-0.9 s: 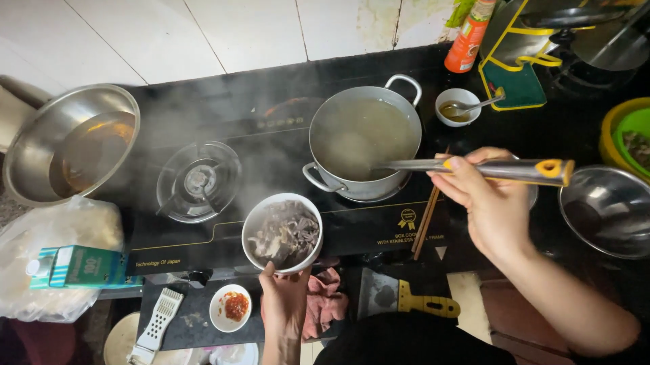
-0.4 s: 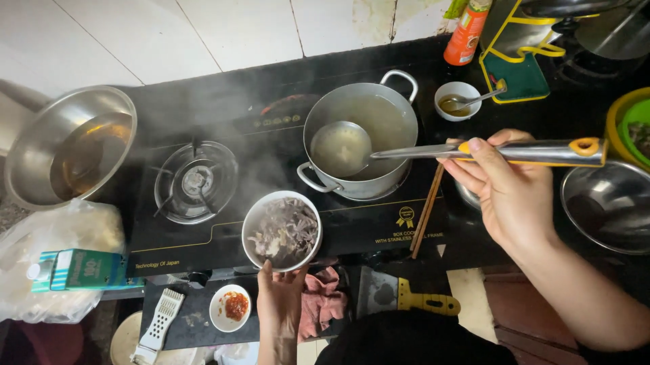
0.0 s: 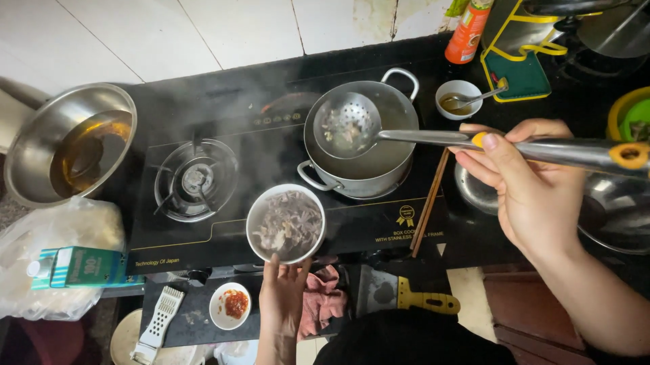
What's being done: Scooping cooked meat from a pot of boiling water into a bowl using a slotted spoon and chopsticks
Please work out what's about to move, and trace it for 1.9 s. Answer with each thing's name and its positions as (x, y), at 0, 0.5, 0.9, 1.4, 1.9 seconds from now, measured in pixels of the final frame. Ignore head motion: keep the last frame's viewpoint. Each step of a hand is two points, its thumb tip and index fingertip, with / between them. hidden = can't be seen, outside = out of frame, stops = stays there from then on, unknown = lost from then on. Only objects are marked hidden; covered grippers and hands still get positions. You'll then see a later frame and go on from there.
steel slotted spoon with orange-accented handle: (467, 140) (460, 146) (455, 158) (395, 263) (430, 197)
white bowl of cooked meat: (285, 224) (291, 226) (311, 234) (322, 233) (319, 231)
left hand: (274, 256)/(277, 244) (289, 262)/(290, 251) (310, 271)/(308, 261) (318, 269)/(305, 259) (312, 270)/(303, 255)
right hand: (490, 141)/(512, 139) (485, 156)/(515, 156) (491, 172)/(519, 171) (449, 313)/(454, 336) (499, 233)/(485, 188)

